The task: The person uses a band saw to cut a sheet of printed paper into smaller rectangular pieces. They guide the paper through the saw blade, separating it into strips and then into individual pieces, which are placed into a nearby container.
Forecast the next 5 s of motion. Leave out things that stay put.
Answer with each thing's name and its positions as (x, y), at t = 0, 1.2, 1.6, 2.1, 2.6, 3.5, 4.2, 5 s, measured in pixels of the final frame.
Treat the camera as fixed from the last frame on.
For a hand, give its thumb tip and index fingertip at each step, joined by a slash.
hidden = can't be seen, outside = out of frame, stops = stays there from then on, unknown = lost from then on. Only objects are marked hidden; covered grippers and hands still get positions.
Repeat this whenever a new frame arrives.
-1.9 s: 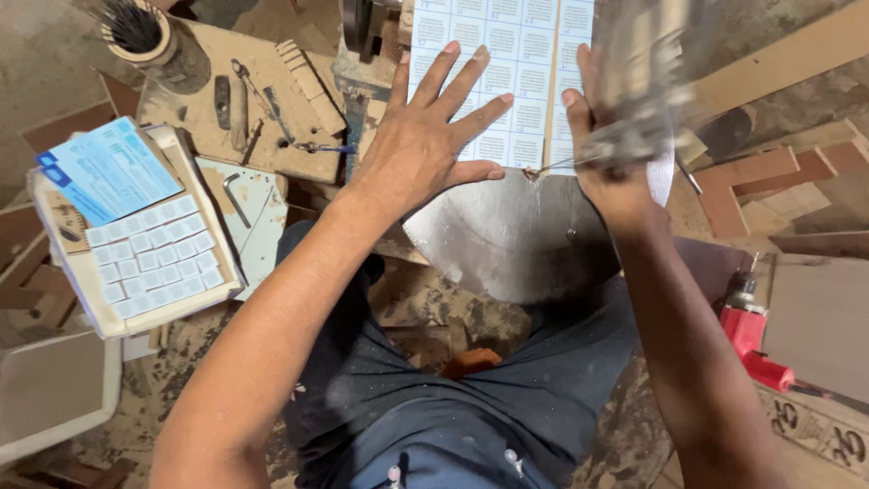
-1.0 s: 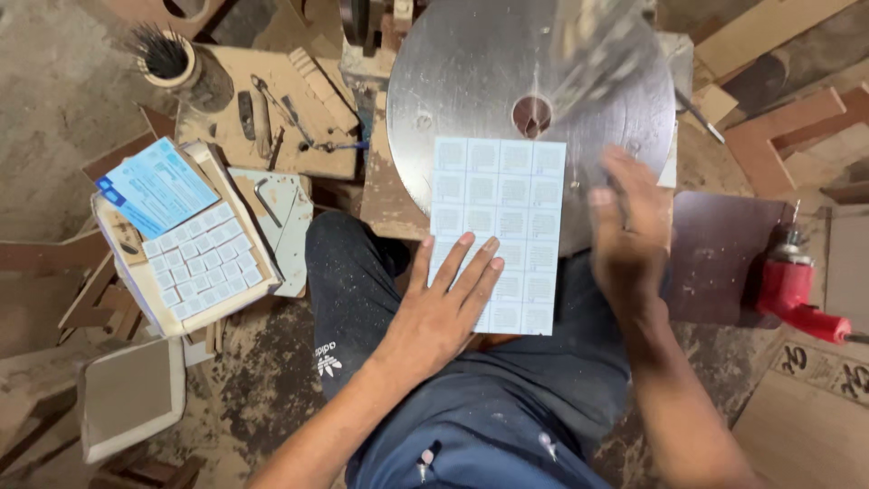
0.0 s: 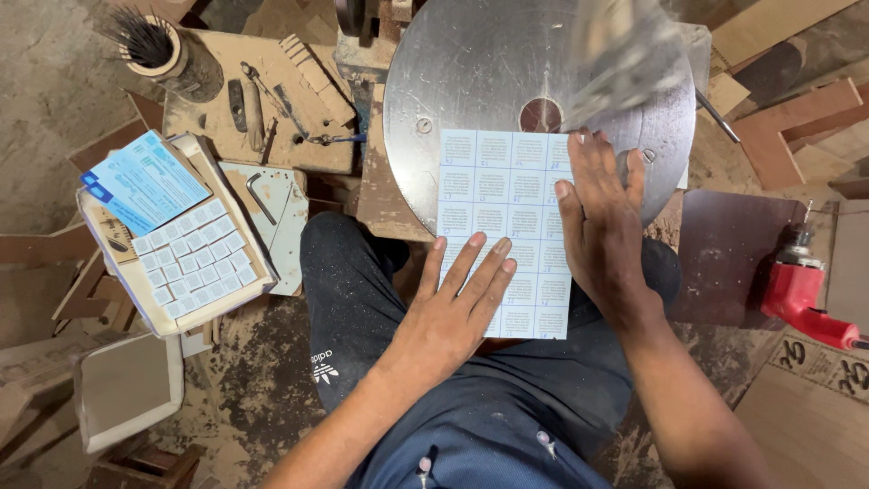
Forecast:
blue printed grid sheet: (505, 234) (500, 224) (503, 221) (501, 217) (504, 212) (507, 200) (506, 190) (509, 181)
left hand: (483, 308)/(507, 260) (479, 301)/(505, 254) (509, 329)/(504, 252) (496, 308)/(504, 247) (484, 290)/(503, 241) (476, 277)/(506, 231) (482, 267)/(506, 220) (509, 303)/(506, 212)
right hand: (564, 184)/(577, 139) (566, 181)/(575, 141) (567, 172)/(575, 130) (567, 170)/(577, 127) (570, 167)/(579, 131) (574, 154)/(578, 117) (571, 142)/(576, 107) (576, 136)/(577, 93)

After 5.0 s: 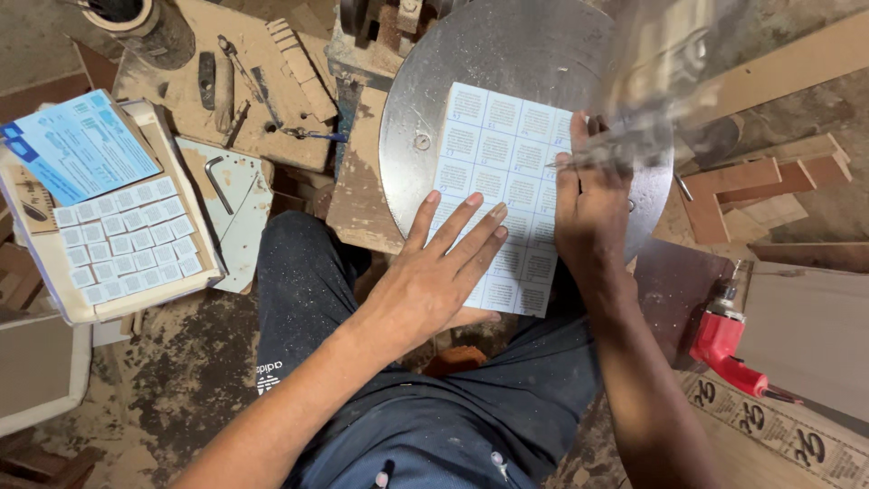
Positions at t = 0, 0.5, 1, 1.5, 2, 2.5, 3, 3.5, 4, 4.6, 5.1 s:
blue printed grid sheet: (500, 200) (502, 191) (504, 191) (504, 180) (504, 175) (504, 168) (505, 156) (509, 147) (512, 140) (509, 134) (512, 131)
left hand: (488, 321)/(497, 231) (493, 315)/(499, 225) (488, 318)/(492, 222) (491, 306)/(494, 207) (490, 301)/(494, 200) (488, 292)/(495, 192) (491, 284)/(497, 181) (494, 276)/(507, 174) (492, 268)/(512, 174) (491, 264)/(513, 171) (495, 259)/(515, 167)
right hand: (566, 165)/(572, 125) (567, 157)/(581, 124) (573, 166)/(582, 128) (569, 151)/(581, 117) (568, 140)/(578, 116) (564, 142)/(595, 98) (615, 132)/(598, 96) (613, 148)/(611, 114) (576, 107)/(598, 74) (576, 124)/(603, 80) (568, 187)/(576, 145)

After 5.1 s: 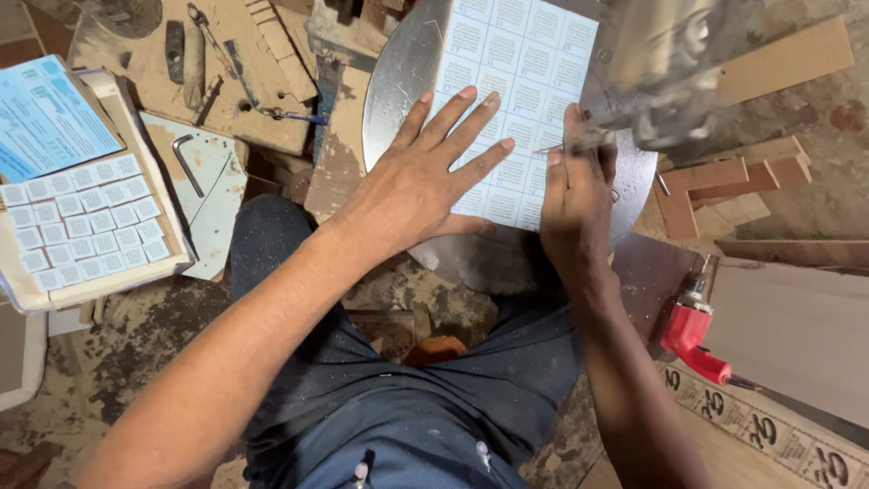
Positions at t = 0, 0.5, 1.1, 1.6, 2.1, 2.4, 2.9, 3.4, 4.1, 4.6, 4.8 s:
blue printed grid sheet: (506, 110) (506, 109) (505, 98) (505, 91) (507, 80) (512, 86) (513, 77) (513, 69) stops
left hand: (488, 241)/(510, 146) (488, 237)/(511, 141) (493, 229)/(513, 132) (493, 223)/(513, 126) (495, 217)/(515, 121) (497, 218)/(519, 123) (498, 212)/(521, 117) (498, 206)/(522, 110) (501, 202)/(526, 105) (509, 198)/(535, 105) (510, 195)/(537, 105)
right hand: (560, 170)/(569, 128) (556, 158)/(564, 124) (556, 148)/(570, 103) (551, 149)/(575, 113) (550, 133)/(552, 116) (554, 139)/(584, 90) (566, 133)/(611, 88) (556, 131)/(585, 84) (565, 129)/(600, 77) (580, 125)/(583, 99) (548, 130)/(559, 97)

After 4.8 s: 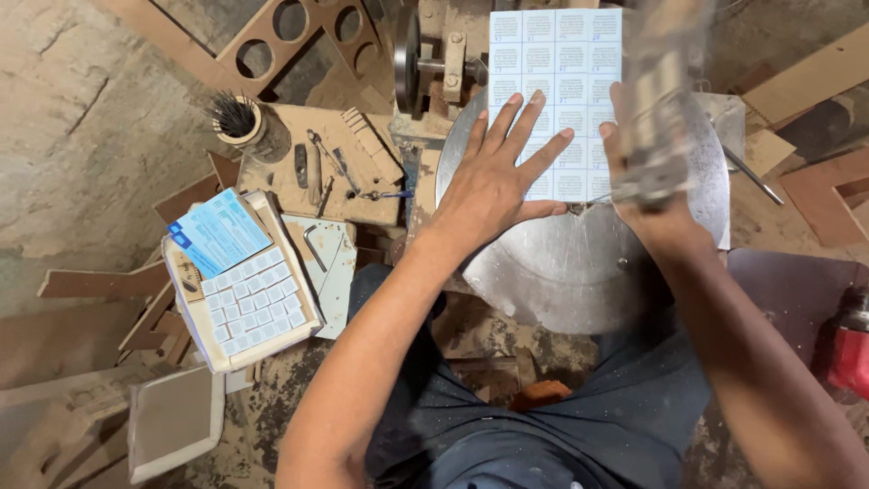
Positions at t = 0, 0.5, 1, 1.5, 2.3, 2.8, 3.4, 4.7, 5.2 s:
blue printed grid sheet: (554, 106) (483, 236) (541, 308) (562, 291) (562, 282) (563, 276) (559, 271) (561, 261) (561, 259)
printed paper strip: hidden (717, 250) (677, 272) hidden hidden hidden hidden hidden hidden
left hand: (561, 215)/(570, 135) (487, 327)/(495, 256) (519, 391)/(547, 333) (553, 371)/(546, 307) (530, 339)/(548, 294) (531, 336)/(546, 288) (553, 365)/(544, 284) (524, 325)/(542, 275) (525, 319)/(543, 271)
right hand: (602, 155)/(610, 125) (691, 259)/(735, 243) (692, 279)/(708, 254) (594, 244)/(606, 204) (601, 236)/(613, 196) (602, 231)/(610, 191) (601, 226)/(607, 188) (604, 215)/(608, 181) (602, 213)/(605, 178)

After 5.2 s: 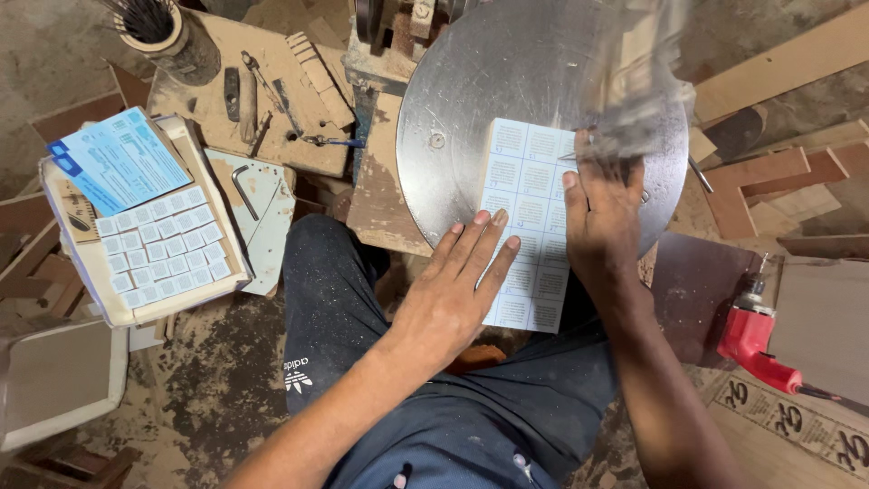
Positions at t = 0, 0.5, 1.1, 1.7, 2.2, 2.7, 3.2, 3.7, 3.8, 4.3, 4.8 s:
blue printed grid sheet: (527, 224) (529, 216) (529, 209) (526, 202) (526, 212) (529, 195) (534, 184) (534, 178) (533, 176) (537, 167) (539, 162)
left hand: (483, 286)/(509, 236) (479, 292)/(512, 232) (511, 331)/(511, 224) (520, 319)/(513, 213) (520, 333)/(511, 224) (519, 313)/(516, 203) (525, 305)/(519, 193) (525, 302)/(520, 188) (525, 301)/(517, 185) (529, 294)/(524, 175) (528, 289)/(522, 169)
right hand: (573, 178)/(579, 139) (577, 171)/(583, 134) (578, 165)/(586, 127) (570, 156)/(580, 113) (571, 164)/(573, 139) (579, 144)/(604, 120) (589, 145)/(646, 96) (590, 135)/(613, 98) (577, 145)/(614, 100) (633, 119)/(624, 96) (609, 127)/(632, 87)

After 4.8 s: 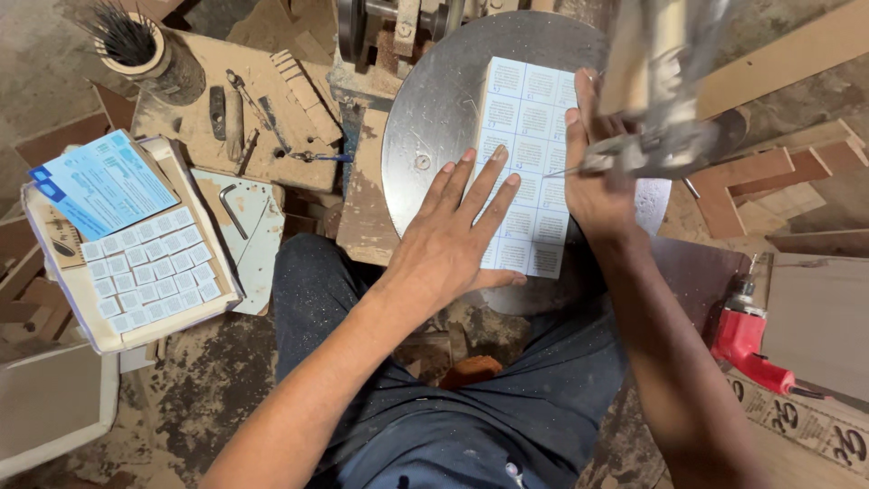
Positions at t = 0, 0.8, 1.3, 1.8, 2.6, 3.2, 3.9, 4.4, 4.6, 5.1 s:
blue printed grid sheet: (527, 167) (528, 154) (530, 148) (528, 144) (527, 134) (530, 128) (530, 125) (528, 120) (527, 117) (529, 110)
left hand: (523, 292)/(510, 176) (527, 276)/(512, 162) (529, 273)/(516, 156) (527, 264)/(522, 157) (528, 254)/(528, 149) (531, 250)/(528, 144) (524, 244)/(526, 139) (527, 240)/(526, 134) (525, 239)/(526, 134) (528, 231)/(527, 126)
right hand: (593, 130)/(614, 91) (614, 123)/(592, 80) (643, 81)/(583, 83) (566, 120)/(589, 62) (569, 176)/(576, 141) (565, 171)/(575, 139) (563, 163)/(578, 121) (569, 162)/(590, 116) (564, 162)/(593, 113) (572, 152)/(592, 112)

